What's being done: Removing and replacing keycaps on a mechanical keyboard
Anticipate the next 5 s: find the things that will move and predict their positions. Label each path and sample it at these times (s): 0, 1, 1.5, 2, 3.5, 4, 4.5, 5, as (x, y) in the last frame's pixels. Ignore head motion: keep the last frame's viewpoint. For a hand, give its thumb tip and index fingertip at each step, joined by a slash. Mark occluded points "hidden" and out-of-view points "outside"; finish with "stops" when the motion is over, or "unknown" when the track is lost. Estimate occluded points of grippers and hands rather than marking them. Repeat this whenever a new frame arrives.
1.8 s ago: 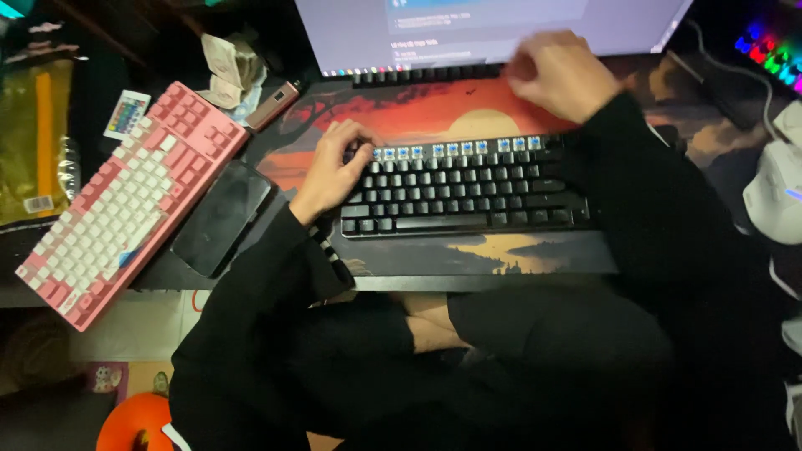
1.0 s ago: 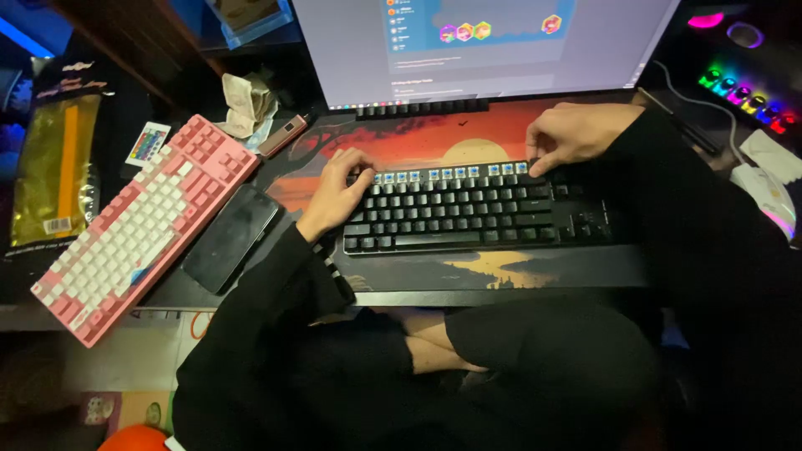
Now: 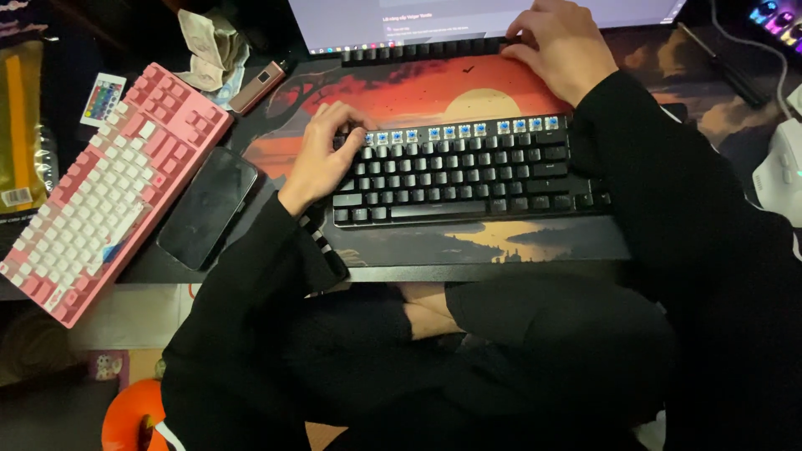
black keycap: hidden (573, 123) (577, 119) (576, 121) (521, 40) stops
right hand: (502, 46)/(513, 36) (511, 50)/(511, 37) (584, 114)/(583, 105) (575, 139)/(582, 118) (530, 47)/(528, 29) (525, 44)/(525, 29) (579, 110)/(577, 101) (589, 134)/(597, 115)

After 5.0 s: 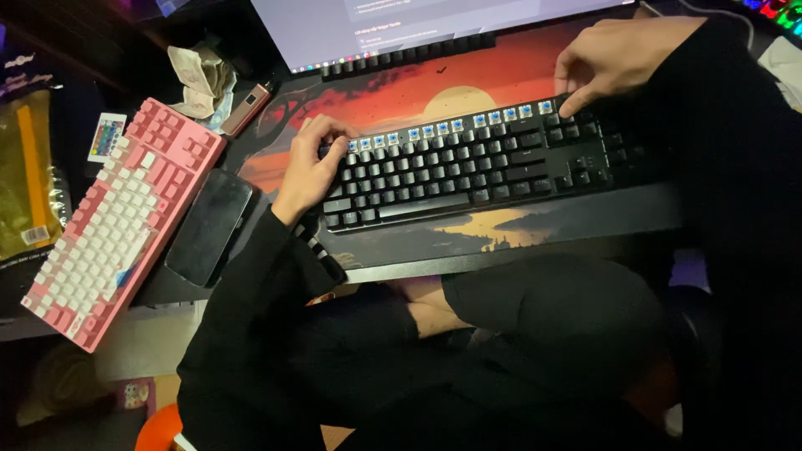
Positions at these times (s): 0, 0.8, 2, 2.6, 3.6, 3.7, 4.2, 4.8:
black keycap: (561, 103) (504, 39) stops
black keycap: hidden hidden (575, 102) (560, 58) (515, 34) stops
left hand: (344, 138)/(354, 141) (345, 140)/(355, 142) (343, 140)/(354, 139) (343, 140)/(351, 141) (344, 138)/(356, 140) (344, 138)/(355, 140) (308, 129)/(319, 131) (331, 180)/(319, 164)
right hand: (564, 119)/(570, 100) (509, 44)/(515, 34) (585, 117)/(571, 94) (558, 63)/(558, 48) (523, 39)/(523, 25) (521, 38)/(522, 25) (523, 28)/(527, 20) (522, 68)/(533, 84)

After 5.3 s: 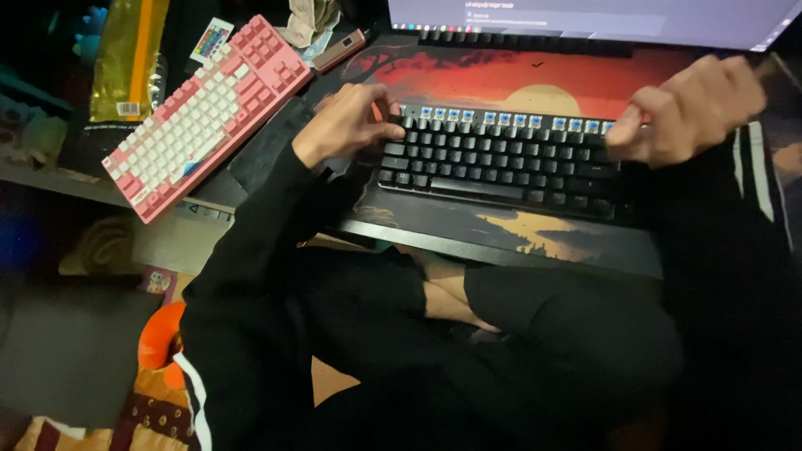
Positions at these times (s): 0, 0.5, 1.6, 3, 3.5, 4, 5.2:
black keycap: (395, 120) (414, 62) (418, 46) (429, 43) stops
left hand: (406, 139)/(392, 123) (421, 71)/(418, 59) (430, 54)/(414, 32) (403, 74)/(392, 74) (429, 171)/(395, 190) (414, 226)/(409, 233) (428, 130)/(442, 102)
right hand: (629, 117)/(647, 97) (551, 103)/(550, 102) (541, 116)/(542, 113) outside outside outside outside

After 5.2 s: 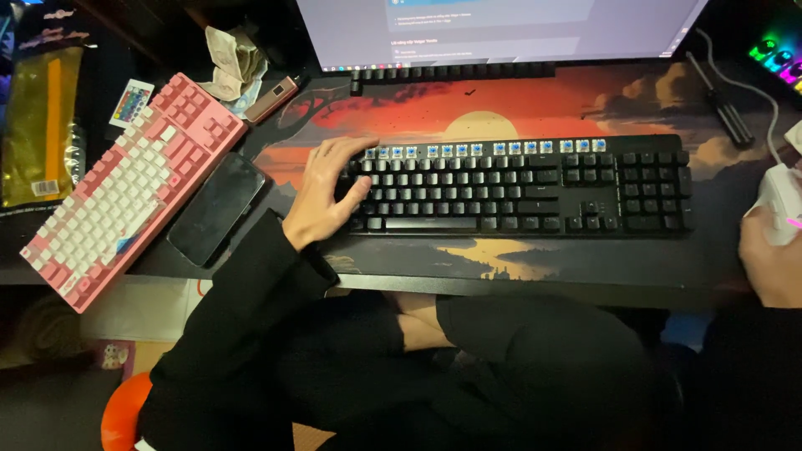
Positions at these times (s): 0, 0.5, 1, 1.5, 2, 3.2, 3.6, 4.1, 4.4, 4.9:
white computer mouse: (781, 204) (771, 210) (764, 211) (764, 212) (764, 210) (764, 209) (763, 209) (765, 209) (772, 205) (767, 203)
right hand: (764, 203)/(787, 174) (750, 213)/(777, 173) (747, 217)/(764, 174) (745, 218)/(758, 182) (747, 216)/(763, 179) (744, 213)/(759, 180) (745, 216)/(759, 180) (743, 218)/(764, 174) (751, 213)/(776, 172) (751, 210)/(774, 173)

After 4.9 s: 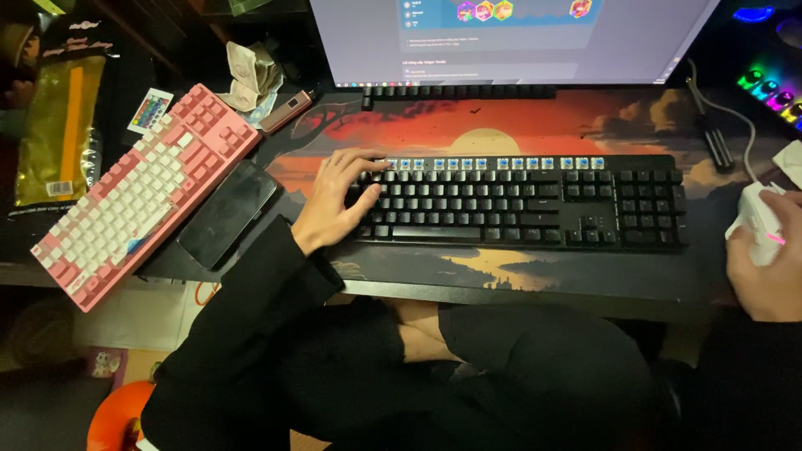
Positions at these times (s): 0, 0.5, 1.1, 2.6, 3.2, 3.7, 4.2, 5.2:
white computer mouse: (758, 223) (753, 227) (751, 230) (752, 230) (752, 229) (754, 230) (768, 225) (776, 224)
right hand: (743, 230)/(763, 194) (735, 237)/(753, 201) (741, 241)/(750, 205) (740, 241)/(750, 205) (741, 240)/(751, 204) (741, 238)/(755, 203) (753, 233)/(773, 198) (760, 229)/(784, 198)

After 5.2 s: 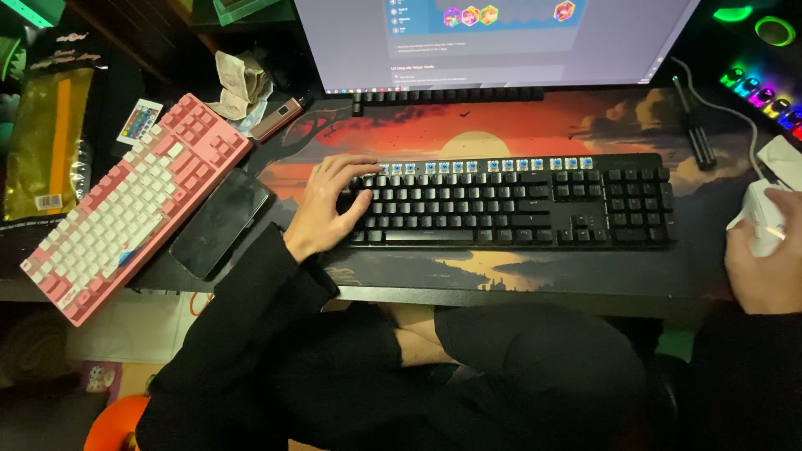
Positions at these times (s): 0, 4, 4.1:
right hand: (746, 223)/(768, 192) (734, 225)/(746, 193) (731, 225)/(747, 192)

